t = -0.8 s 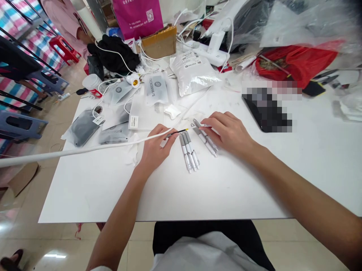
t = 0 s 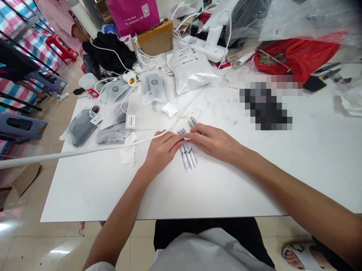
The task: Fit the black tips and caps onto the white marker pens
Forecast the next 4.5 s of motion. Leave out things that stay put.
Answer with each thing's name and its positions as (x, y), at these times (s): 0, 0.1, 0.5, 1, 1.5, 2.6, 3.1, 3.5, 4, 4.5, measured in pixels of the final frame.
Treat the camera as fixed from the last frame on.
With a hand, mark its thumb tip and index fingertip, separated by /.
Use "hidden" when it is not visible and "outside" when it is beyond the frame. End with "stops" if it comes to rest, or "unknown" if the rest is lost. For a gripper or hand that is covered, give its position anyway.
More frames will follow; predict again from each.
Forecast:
white pen barrel: (188, 139) (190, 139) (189, 138) (192, 131) (193, 129) (208, 109) (197, 121) (195, 131) (190, 127) (203, 113)
grey pen grip with tip: (168, 145) (168, 146) (170, 149) hidden hidden hidden (162, 153) stops
left hand: (185, 141)/(185, 138) (184, 141)/(186, 138) (184, 142)/(185, 139) (175, 137)/(180, 134) (170, 136)/(180, 129) (170, 129)/(172, 121) (175, 133)/(178, 126) (180, 135)/(185, 130) (174, 131)/(178, 125) (177, 132)/(181, 131)
right hand: (192, 140)/(186, 138) (192, 141)/(186, 139) (190, 140)/(186, 136) (195, 135)/(188, 131) (191, 134)/(193, 128) (208, 110)/(212, 105) (196, 125)/(203, 116) (196, 138)/(194, 126) (192, 129)/(190, 125) (206, 117)/(203, 113)

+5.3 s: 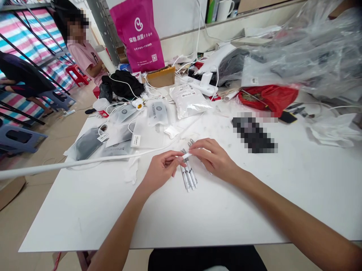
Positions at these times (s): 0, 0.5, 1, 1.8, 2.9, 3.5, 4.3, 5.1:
left hand: (183, 157)/(185, 158) (177, 160)/(187, 150) (181, 160)/(182, 156) (184, 162)/(185, 156) (187, 161)/(187, 157) (188, 161)/(187, 158) (186, 161)/(188, 160) (182, 157)/(182, 149)
right hand: (198, 153)/(189, 155) (197, 155)/(187, 154) (195, 155)/(189, 154) (192, 158)/(189, 156) (191, 160)/(190, 157) (191, 161)/(191, 158) (191, 161)/(192, 159) (192, 158)/(191, 155)

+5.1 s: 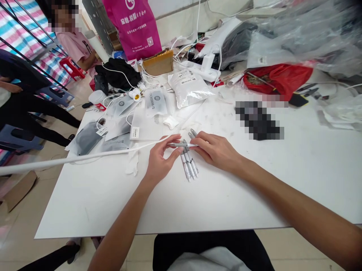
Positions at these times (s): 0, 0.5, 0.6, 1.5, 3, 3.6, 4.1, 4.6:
white pen barrel: (193, 145) (193, 144) (193, 144) (200, 142) (242, 119) (242, 119) (243, 119) (243, 113)
grey pen grip with tip: (177, 145) (179, 143) (177, 143) (182, 142) (223, 146) (223, 146) (222, 146) (212, 114)
grey pen grip with tip: (182, 155) (182, 155) (182, 155) (182, 155) (182, 155) (182, 155) (181, 152) (174, 152)
left hand: (181, 147)/(182, 139) (182, 148)/(180, 138) (180, 145)/(178, 137) (180, 145)/(179, 141) (183, 147)/(185, 147) (183, 148)/(185, 148) (184, 152)/(182, 149) (176, 153)/(176, 149)
right hand: (193, 148)/(192, 145) (193, 147)/(192, 144) (193, 147)/(192, 144) (191, 145)/(192, 147) (253, 102)/(247, 126) (250, 104)/(248, 127) (249, 105)/(246, 126) (236, 110)/(219, 114)

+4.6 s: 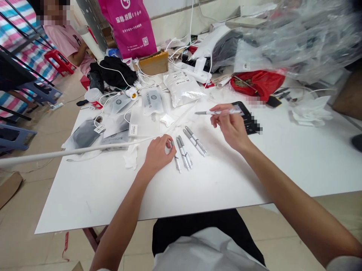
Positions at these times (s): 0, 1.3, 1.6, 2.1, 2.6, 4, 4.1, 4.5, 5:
white pen barrel: (228, 112) (196, 144) (202, 148) (202, 148) (202, 148) (202, 148) (202, 148) hidden hidden
grey pen grip with tip: (204, 113) (187, 134) (189, 134) (189, 134) (189, 134) (189, 134) (189, 134) hidden hidden
white pen barrel: (177, 163) (164, 148) (166, 146) (171, 138) (166, 141) (171, 138) (171, 139) (171, 137) (177, 129)
grey pen grip with tip: (171, 146) (170, 143) (167, 134) (160, 133) (170, 128) (171, 125) (171, 125) (168, 126) (165, 128)
left hand: (172, 148)/(172, 144) (167, 148)/(170, 143) (167, 139)/(168, 137) (162, 134)/(161, 135) (171, 124)/(178, 133) (174, 127)/(179, 127) (176, 129)/(177, 128) (170, 126)/(175, 126) (173, 130)/(168, 126)
right hand: (222, 109)/(209, 113) (195, 156)/(193, 135) (230, 143)/(242, 127) (229, 142)/(243, 131) (234, 140)/(245, 125) (236, 137)/(247, 125) (236, 136)/(247, 126) (180, 137)/(182, 130) (184, 135)/(179, 132)

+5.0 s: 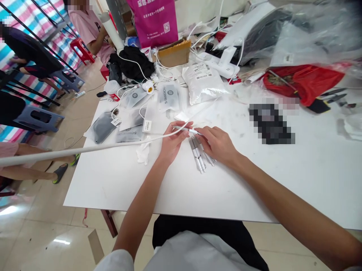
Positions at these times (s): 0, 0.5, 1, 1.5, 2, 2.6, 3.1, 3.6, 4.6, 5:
grey pen grip with tip: (180, 128) (181, 133) (184, 136) (185, 137) (181, 136) (178, 128) (177, 129) (177, 128) (180, 128) (179, 130)
black pen refill: hidden hidden hidden hidden (190, 133) (200, 123) (198, 125) (196, 126) (194, 128) (194, 129)
left hand: (190, 132)/(184, 126) (188, 127)/(182, 133) (195, 131)/(190, 132) (196, 134)/(195, 134) (189, 130)/(188, 139) (182, 129)/(184, 125) (181, 129)/(179, 128) (176, 130)/(178, 126) (175, 130)/(178, 126) (180, 131)/(183, 128)
right hand: (200, 136)/(194, 132) (200, 135)/(192, 131) (197, 136)/(195, 131) (206, 134)/(196, 136) (201, 134)/(194, 132) (208, 127)/(204, 125) (208, 127)/(203, 126) (205, 128)/(202, 127) (205, 130)/(201, 130) (206, 130)/(202, 131)

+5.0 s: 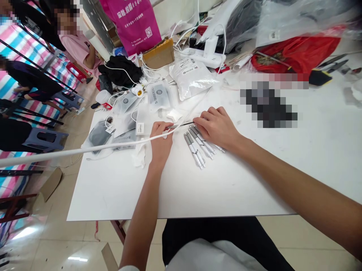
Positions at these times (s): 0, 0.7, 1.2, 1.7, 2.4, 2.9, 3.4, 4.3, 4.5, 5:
white pen barrel: hidden hidden (190, 123) (194, 121) (189, 125) (189, 125) (185, 128) (186, 131) (185, 130) (188, 127)
grey pen grip with tip: (171, 128) (179, 132) (174, 134) (170, 136) (174, 137) hidden hidden hidden hidden hidden
black pen refill: (187, 124) (186, 128) (182, 128) (176, 127) (181, 129) (180, 132) (179, 134) (178, 133) (178, 133) hidden
left hand: (172, 129)/(175, 125) (186, 130)/(189, 127) (180, 130)/(184, 127) (178, 126)/(181, 126) (185, 129)/(187, 123) (184, 131)/(190, 122) (186, 132)/(187, 125) (178, 136)/(190, 125) (180, 132)/(186, 123) (177, 135)/(190, 124)
right hand: (199, 124)/(196, 126) (194, 128)/(189, 127) (196, 123)/(192, 123) (196, 124)/(191, 121) (195, 125)/(189, 125) (196, 125)/(188, 124) (198, 126)/(188, 128) (194, 131)/(184, 128) (195, 130)/(184, 127) (195, 127)/(189, 128)

